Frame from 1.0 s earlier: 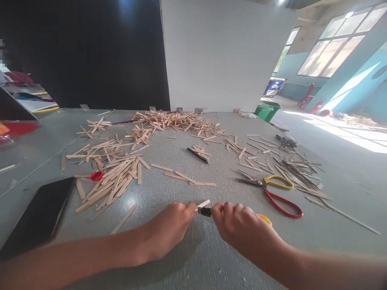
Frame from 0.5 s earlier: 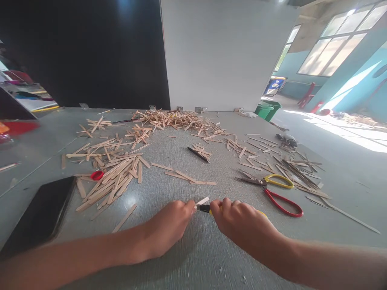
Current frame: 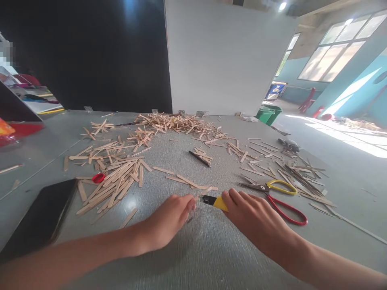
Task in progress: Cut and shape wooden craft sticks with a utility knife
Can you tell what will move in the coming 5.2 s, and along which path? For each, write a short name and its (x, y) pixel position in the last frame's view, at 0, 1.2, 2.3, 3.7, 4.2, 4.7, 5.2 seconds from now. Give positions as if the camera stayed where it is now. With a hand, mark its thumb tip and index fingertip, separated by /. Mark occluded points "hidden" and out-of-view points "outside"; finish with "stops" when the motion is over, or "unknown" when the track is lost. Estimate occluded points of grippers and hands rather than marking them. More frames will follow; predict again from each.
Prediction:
yellow and black utility knife: (225, 205) (219, 220) (219, 211) hidden hidden (217, 199) (223, 192)
notched wooden craft stick: (197, 199) (202, 199) (202, 197) (194, 174) (194, 171) (194, 172) (195, 183)
left hand: (195, 201)/(189, 217) (189, 213)/(186, 221) (189, 210)/(187, 217) (200, 190)/(190, 221) (197, 188)/(188, 213) (200, 188)/(191, 206) (188, 175)/(191, 194)
right hand: (236, 208)/(225, 204) (238, 227)/(224, 224) (234, 211)/(227, 213) unknown

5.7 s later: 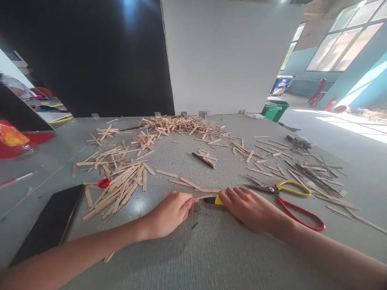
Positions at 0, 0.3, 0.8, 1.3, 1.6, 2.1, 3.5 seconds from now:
yellow and black utility knife: (220, 201) (220, 208) (219, 209) (222, 206) (224, 210) (228, 201) (250, 214)
notched wooden craft stick: (201, 198) (204, 199) (204, 199) (203, 194) (204, 191) (205, 189) (195, 216)
left hand: (193, 200)/(187, 216) (196, 201)/(188, 217) (198, 204)/(187, 219) (197, 199)/(192, 214) (194, 201)/(196, 216) (197, 198)/(196, 215) (210, 240)/(200, 210)
right hand: (229, 197)/(224, 197) (236, 204)/(228, 203) (240, 210)/(234, 214) (244, 212)/(225, 197) (240, 231)/(230, 216) (249, 217)/(230, 198) (257, 212)/(238, 210)

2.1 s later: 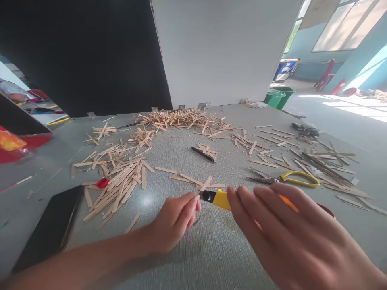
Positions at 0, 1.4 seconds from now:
yellow and black utility knife: (229, 201) (254, 214)
notched wooden craft stick: (204, 186) (194, 216)
left hand: (196, 197)/(196, 214) (211, 243)/(199, 209)
right hand: (253, 220)/(231, 198) (263, 213)/(240, 209)

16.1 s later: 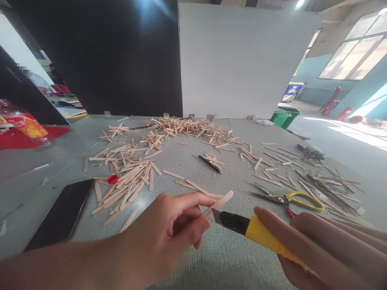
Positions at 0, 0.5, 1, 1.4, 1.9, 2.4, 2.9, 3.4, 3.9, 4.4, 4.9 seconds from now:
yellow and black utility knife: hidden hidden (249, 200) (250, 179) (253, 186) (250, 208) (248, 209) (248, 210) (249, 212) (252, 223) (252, 221)
notched wooden craft stick: (216, 205) (207, 186) (199, 182) (207, 209) (208, 217) (209, 221) stops
left hand: (210, 218)/(215, 207) (205, 194)/(206, 199) (201, 190)/(200, 187) (214, 227)/(209, 224) (211, 237)/(215, 208) (208, 239)/(218, 213) (208, 237)/(219, 216) (214, 239)/(224, 209) stops

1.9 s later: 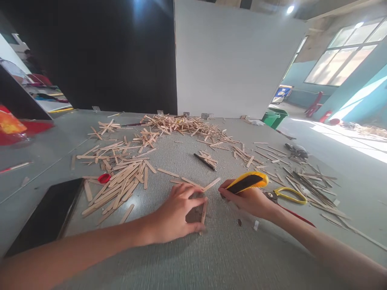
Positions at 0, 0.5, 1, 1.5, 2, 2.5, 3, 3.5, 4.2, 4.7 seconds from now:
yellow and black utility knife: (246, 183) (243, 203) (241, 204) (241, 205) (242, 206) (245, 217) (245, 215) (246, 219) (250, 216) (242, 210)
left hand: (206, 232)/(210, 205) (203, 234)/(213, 209) (204, 232)/(214, 212) (210, 234)/(218, 205) (209, 233)/(218, 207) (207, 234)/(221, 206) stops
right hand: (219, 190)/(223, 197) (208, 208)/(208, 215) (206, 210)/(206, 215) (205, 210)/(204, 215) (205, 211)/(205, 216) (206, 216)/(206, 223) (207, 215)/(206, 221) (208, 217)/(208, 223) (209, 215)/(209, 220) (207, 212)/(207, 218)

